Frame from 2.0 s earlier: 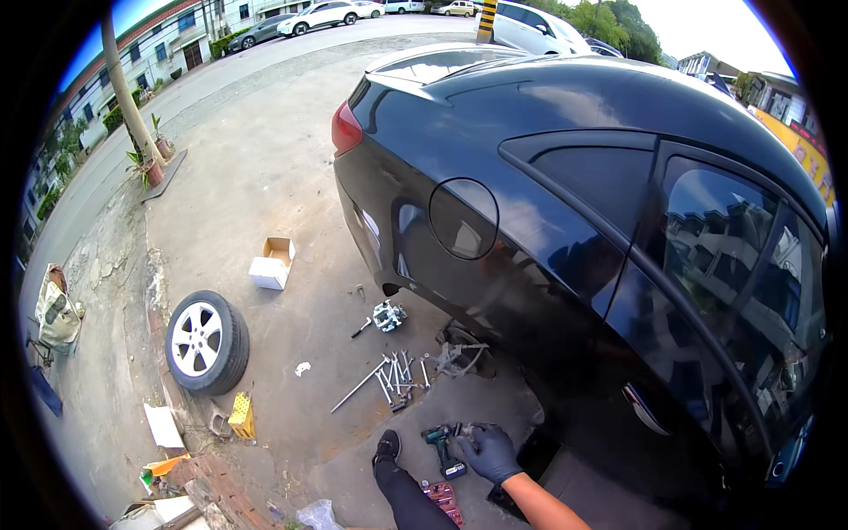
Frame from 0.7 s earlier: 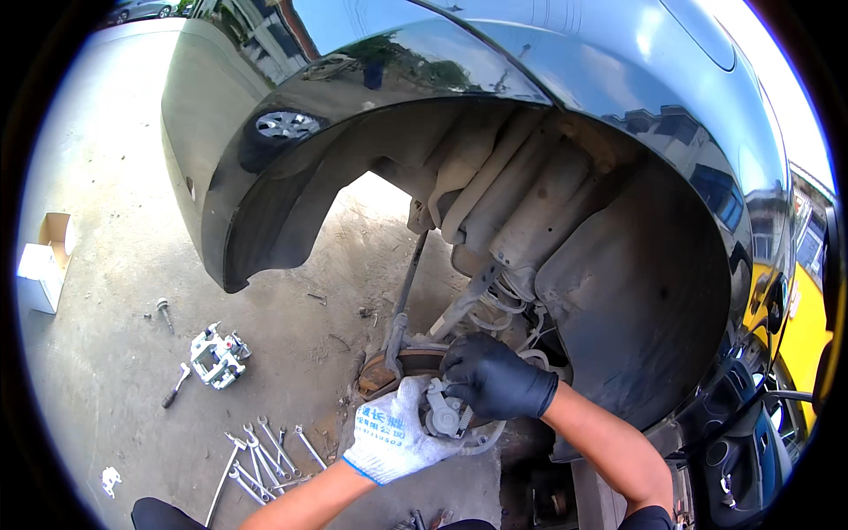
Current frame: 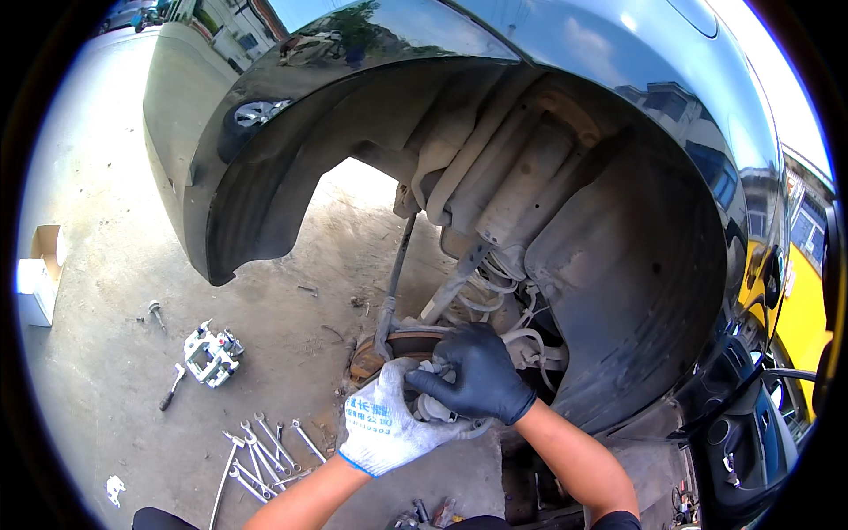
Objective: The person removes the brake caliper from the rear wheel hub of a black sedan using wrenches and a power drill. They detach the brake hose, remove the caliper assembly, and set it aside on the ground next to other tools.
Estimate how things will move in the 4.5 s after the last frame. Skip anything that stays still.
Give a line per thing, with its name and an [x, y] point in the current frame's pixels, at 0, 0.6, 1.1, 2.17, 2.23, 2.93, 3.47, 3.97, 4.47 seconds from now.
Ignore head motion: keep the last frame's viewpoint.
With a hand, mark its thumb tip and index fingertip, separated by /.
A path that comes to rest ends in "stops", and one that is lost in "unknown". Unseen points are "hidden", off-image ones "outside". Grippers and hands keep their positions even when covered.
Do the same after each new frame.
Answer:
old grey brake caliper: [435, 401] [431, 400] [461, 401] [434, 415] [435, 412] [435, 401] [432, 386] [433, 397] [387, 385]
left hand: [469, 427]/[413, 363] [470, 427]/[419, 361] [473, 426]/[432, 366] [461, 447]/[419, 382] [460, 448]/[416, 381] [458, 445]/[417, 382] [447, 441]/[406, 375] [437, 428]/[392, 353] [363, 386]/[349, 333]
right hand: [411, 378]/[445, 369] [420, 377]/[441, 360] [442, 380]/[457, 368] [419, 399]/[441, 383] [416, 398]/[441, 384] [416, 395]/[433, 379] [418, 399]/[434, 365] [499, 425]/[517, 399] outside

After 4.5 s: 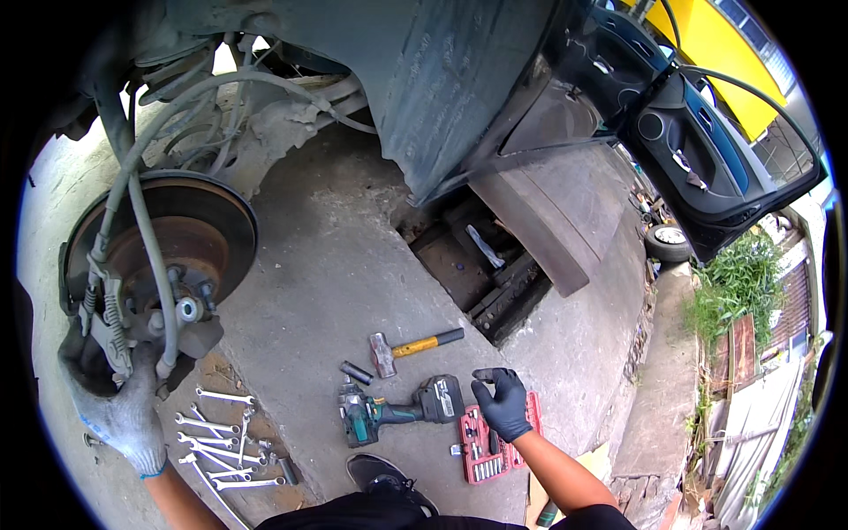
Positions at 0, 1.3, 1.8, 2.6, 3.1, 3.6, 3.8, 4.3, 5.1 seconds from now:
old grey brake caliper: [113, 347] hidden hidden [115, 347] [94, 372] stops
socket screwdriver with dark handle: hidden [543, 433] [558, 432] [499, 440] [383, 441] [207, 489] [194, 488] [169, 476] [166, 478]
right hand: [477, 384]/[479, 376] [542, 430]/[545, 435] [547, 424]/[541, 429] [529, 420]/[534, 408] [365, 457]/[367, 449] [199, 511]/[202, 481] [199, 514]/[190, 483] [174, 499]/[162, 461] [162, 496]/[155, 474]

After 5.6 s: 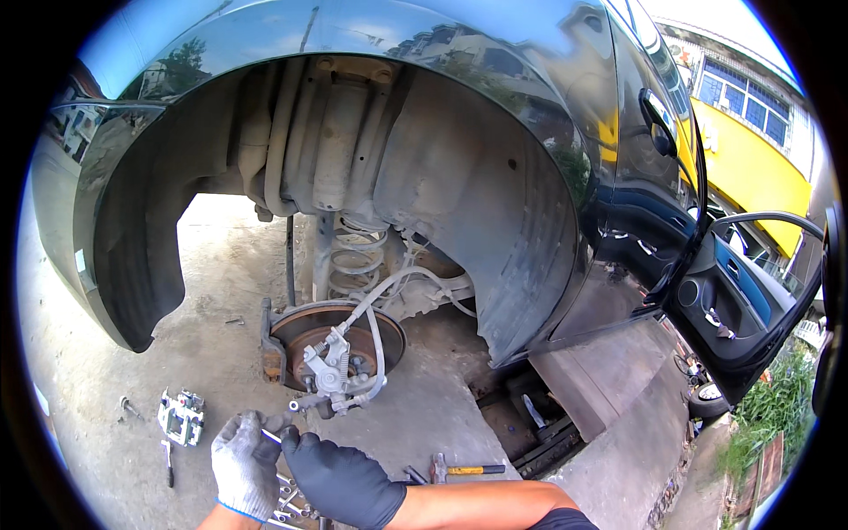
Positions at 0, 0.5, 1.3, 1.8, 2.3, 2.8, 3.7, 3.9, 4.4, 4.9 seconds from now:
socket screwdriver with dark handle: [282, 444] [303, 399] [246, 360] [251, 361] [259, 341] [265, 329] [286, 313] [288, 312] [269, 325] [263, 342]
left hand: [248, 415]/[256, 418] [278, 442]/[300, 427] [243, 368]/[243, 356] [250, 366]/[248, 356] [203, 280]/[221, 307] [206, 274]/[224, 293] [260, 226]/[257, 264] [261, 228]/[258, 264] [221, 251]/[228, 285] [193, 288]/[216, 320]
right hand: [300, 464]/[293, 436] [289, 427]/[290, 419] [316, 371]/[330, 350] [316, 372]/[329, 354] [318, 374]/[331, 356] [320, 376]/[329, 356] [326, 380]/[331, 357] [327, 380]/[330, 356] stops

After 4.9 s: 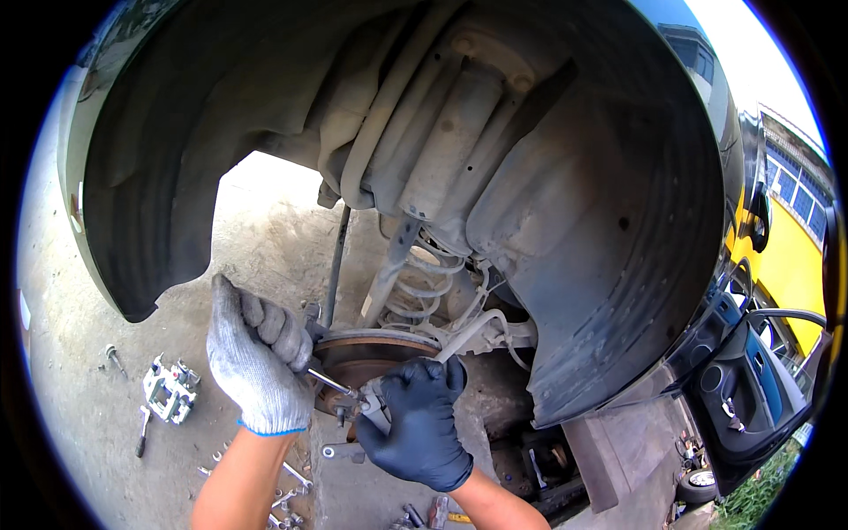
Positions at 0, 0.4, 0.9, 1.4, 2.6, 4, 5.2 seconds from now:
old grey brake caliper: [376, 408] [376, 410] [377, 413] [398, 415] [410, 419] [421, 428] [423, 433]
socket screwdriver with dark handle: [306, 368] [330, 340] [348, 333] [349, 338] [375, 356] hidden hidden
left hand: [223, 270]/[247, 324] [303, 235]/[298, 271] [342, 230]/[334, 264] [340, 236]/[332, 271] [367, 252]/[360, 288] [401, 440]/[433, 404] [428, 453]/[435, 414]
right hand: [364, 421]/[374, 394] [365, 419]/[373, 391] [361, 417]/[379, 363] [373, 412]/[432, 392] [390, 429]/[417, 410] [409, 449]/[431, 417] [407, 451]/[428, 413]

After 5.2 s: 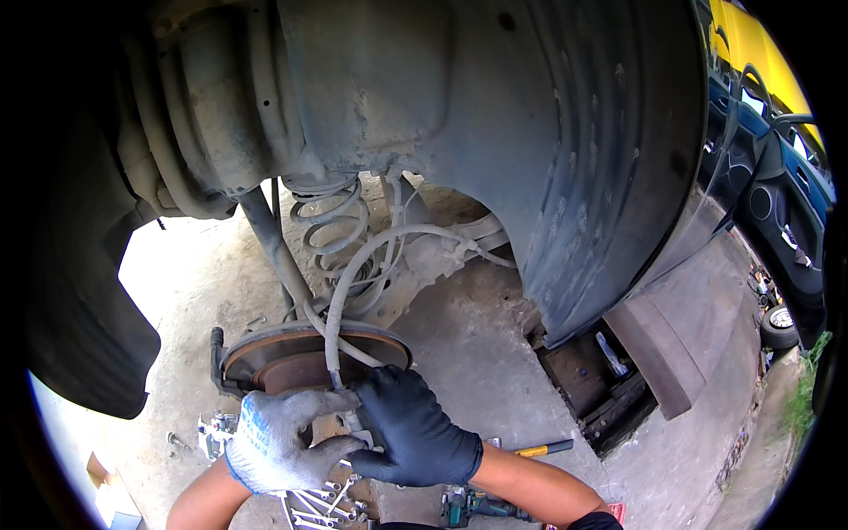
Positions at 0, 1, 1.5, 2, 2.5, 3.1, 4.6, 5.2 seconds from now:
old grey brake caliper: [350, 427] [354, 442] [339, 446] [339, 446] [330, 435] [340, 425] [348, 419] [360, 426]
socket screwdriver with dark handle: hidden hidden hidden [363, 491] [364, 452] [369, 442] [378, 449] [498, 479]
left hand: [360, 451]/[349, 404] [355, 484]/[329, 394] [315, 469]/[288, 436] [289, 483]/[250, 397] [328, 455]/[348, 389] [309, 444]/[323, 388] [334, 442]/[327, 396] [331, 434]/[332, 394]
right hand: [351, 446]/[360, 397] [351, 467]/[345, 399] [376, 520]/[371, 490] [356, 490]/[354, 459] [329, 462]/[350, 409] [341, 448]/[363, 410] [350, 439]/[378, 423] [444, 476]/[444, 463]

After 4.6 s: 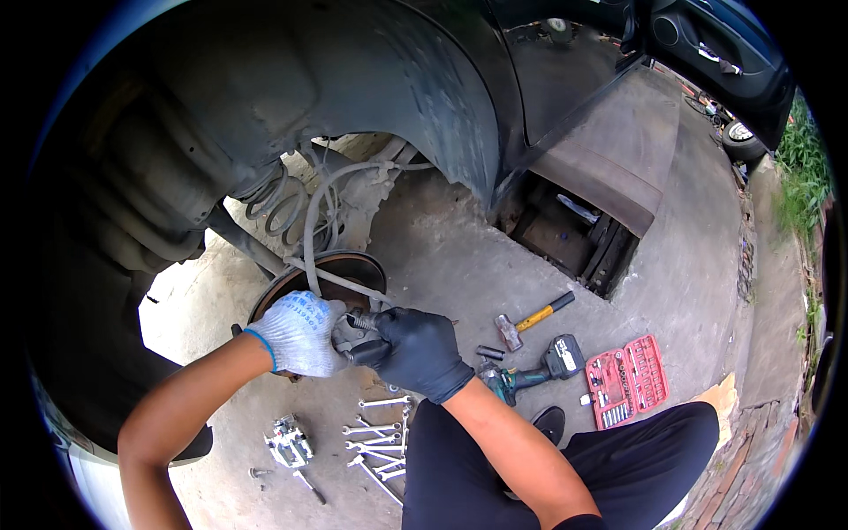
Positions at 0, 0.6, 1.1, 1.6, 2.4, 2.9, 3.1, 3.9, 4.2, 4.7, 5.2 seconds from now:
old grey brake caliper: [352, 334] [366, 336] [360, 336] [355, 339] [359, 341] [361, 335] [361, 335] [371, 336] stops
socket screwdriver with dark handle: [386, 346] [458, 304] [417, 339] [407, 340] [440, 369] [358, 390] [361, 390] [367, 395] [406, 406] [450, 436] [399, 419]
left hand: [351, 357]/[332, 327] [347, 353]/[335, 324] [341, 356]/[338, 323] [331, 358]/[344, 314] [338, 358]/[348, 312] [351, 364]/[349, 308] [349, 360]/[343, 316] [343, 374]/[368, 309] [360, 370]/[372, 301] [348, 367]/[365, 307] [348, 365]/[359, 311]
right hand: [361, 348]/[375, 325] [413, 314]/[413, 309] [414, 333]/[419, 330] [406, 324]/[413, 335] [411, 337]/[414, 343] [332, 350]/[328, 357] [338, 349]/[337, 361] [341, 361]/[361, 388] [372, 393]/[385, 388] [435, 450]/[442, 421] [410, 451]/[404, 414]

